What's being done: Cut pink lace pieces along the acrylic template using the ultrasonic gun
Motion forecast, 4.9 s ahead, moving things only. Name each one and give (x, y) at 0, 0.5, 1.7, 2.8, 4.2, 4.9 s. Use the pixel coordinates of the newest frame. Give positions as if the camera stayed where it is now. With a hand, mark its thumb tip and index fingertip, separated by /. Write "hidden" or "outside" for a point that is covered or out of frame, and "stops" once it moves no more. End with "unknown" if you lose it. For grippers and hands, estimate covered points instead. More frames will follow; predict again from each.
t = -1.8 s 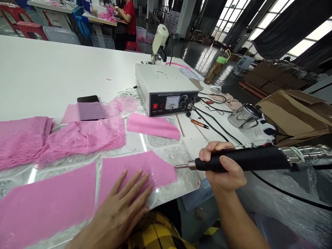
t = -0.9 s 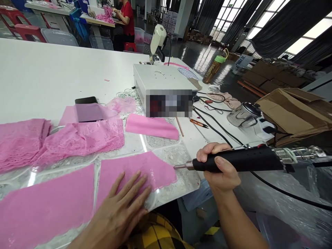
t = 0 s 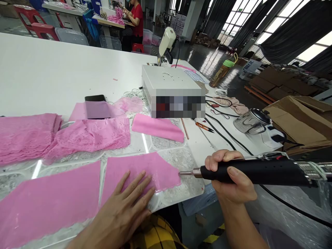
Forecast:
black ultrasonic cutting gun: (254, 172) (239, 165) (218, 156) (187, 150) (160, 152) (129, 167)
left hand: (147, 204)/(157, 189) (147, 206)/(156, 189) (150, 210)/(155, 191) (109, 210)/(118, 190) (109, 216)/(115, 193) (100, 241)/(103, 216)
right hand: (230, 168)/(226, 162) (212, 160)/(211, 155) (196, 153)/(195, 148) (167, 148)/(167, 142) (141, 150)/(144, 146) (115, 164)/(115, 158)

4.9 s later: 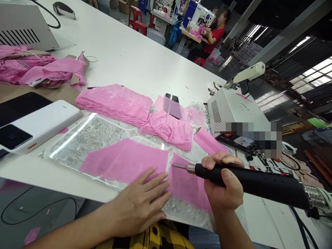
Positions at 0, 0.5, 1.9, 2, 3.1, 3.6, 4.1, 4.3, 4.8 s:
black ultrasonic cutting gun: (254, 184) (251, 184) (247, 178) (245, 177) outside (274, 229) (260, 223) stops
layered pink lace panel: (189, 185) (189, 185) (189, 185) (189, 185) (189, 185) (186, 170) (137, 164) (136, 164) (130, 171)
left hand: (167, 214)/(172, 195) (167, 214)/(172, 196) (155, 204)/(164, 189) (155, 205)/(163, 191) (217, 231)/(213, 225) (219, 188)/(220, 188) (104, 155)/(104, 156) (95, 162)/(98, 160) (81, 169)/(90, 161)
right hand: (222, 169)/(224, 164) (220, 170)/(222, 166) (216, 162)/(220, 158) (213, 162)/(216, 158) (305, 222)/(305, 217) (269, 230)/(260, 209) (192, 202)/(187, 196) (173, 190)/(167, 187) (157, 199)/(152, 196)

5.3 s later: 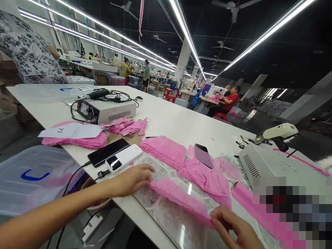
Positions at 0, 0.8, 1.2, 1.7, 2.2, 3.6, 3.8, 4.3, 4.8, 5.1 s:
layered pink lace panel: (182, 199) (166, 147) (164, 143) stops
sheer pink lace piece: hidden hidden (205, 169) (208, 172) (198, 203) (231, 221) stops
sheer pink lace piece: hidden hidden hidden hidden hidden (200, 171) (203, 173) (221, 177) (256, 239) (249, 239)
left hand: (149, 178)/(149, 185) (157, 141)/(155, 142) (195, 171)/(195, 169) (203, 162)/(202, 165) (176, 194)/(172, 198) (189, 180)/(193, 181) (196, 182)/(195, 183) (228, 189)/(216, 182) (232, 244)/(227, 246) (237, 247)/outside
right hand: (210, 209)/(213, 221) (196, 163)/(193, 162) (213, 190)/(208, 184) (215, 181)/(212, 167) (219, 238)/(208, 236) (203, 172)/(203, 177) (209, 171)/(207, 170) (232, 168)/(232, 170) outside outside

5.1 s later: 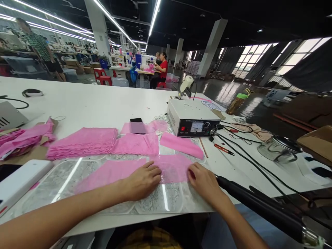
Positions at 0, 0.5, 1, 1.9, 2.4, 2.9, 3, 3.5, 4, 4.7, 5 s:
sheer pink lace piece: (171, 168) (179, 178) (180, 178) (180, 178) (180, 178) (180, 178) (180, 178) hidden hidden hidden hidden
plain pink mesh piece: hidden hidden (183, 147) (178, 144) (181, 144) (181, 144) (182, 144) (183, 175) (185, 176) (173, 172) (173, 172)
left hand: (159, 181)/(158, 184) (164, 179)/(164, 182) (172, 145)/(172, 141) unknown
right hand: (190, 171)/(188, 174) (204, 176)/(203, 180) (206, 162)/(207, 166) (185, 152)/(185, 151) (187, 149)/(185, 151) (193, 149)/(189, 147) (195, 151)/(190, 149) (208, 182)/(201, 182) (213, 183)/(206, 179) (214, 182)/(211, 178) (215, 182)/(211, 178)

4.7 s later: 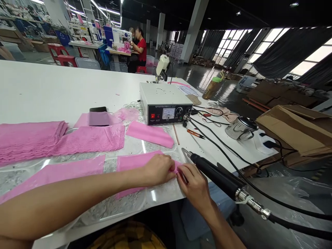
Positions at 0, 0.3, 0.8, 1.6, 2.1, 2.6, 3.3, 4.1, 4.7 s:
plain pink mesh piece: (137, 168) (137, 168) (138, 173) (1, 225) outside outside (17, 209) (20, 205) (24, 203)
plain pink mesh piece: (177, 166) (177, 166) (165, 173) (152, 173) stops
left hand: (172, 174)/(171, 174) (168, 172)/(170, 177) (159, 154)/(155, 157) outside/(3, 202) outside/(3, 223) outside (41, 184)/(47, 181) (22, 197)/(40, 190) (8, 211)/(12, 214)
right hand: (180, 171)/(177, 169) (180, 171)/(176, 168) (179, 177)/(173, 172) (104, 172)/(106, 173) (107, 176)/(106, 182) (107, 174)/(107, 179) (96, 184)/(95, 189) (94, 175)/(95, 181) (102, 163)/(102, 167)

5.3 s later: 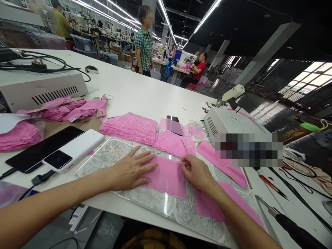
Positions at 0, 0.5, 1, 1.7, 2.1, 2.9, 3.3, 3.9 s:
plain pink mesh piece: (163, 175) (164, 173) (172, 169) stops
left hand: (149, 180)/(157, 166) (146, 181)/(157, 164) (161, 193)/(177, 177) (181, 219)/(198, 204) (181, 218)/(199, 204) (181, 217)/(200, 206) (181, 219)/(199, 208) (185, 217)/(201, 206)
right hand: (184, 165)/(182, 166) (190, 183)/(185, 180) (218, 212)/(210, 204) (211, 217)/(203, 201) (211, 216)/(203, 200) (208, 214)/(199, 198) stops

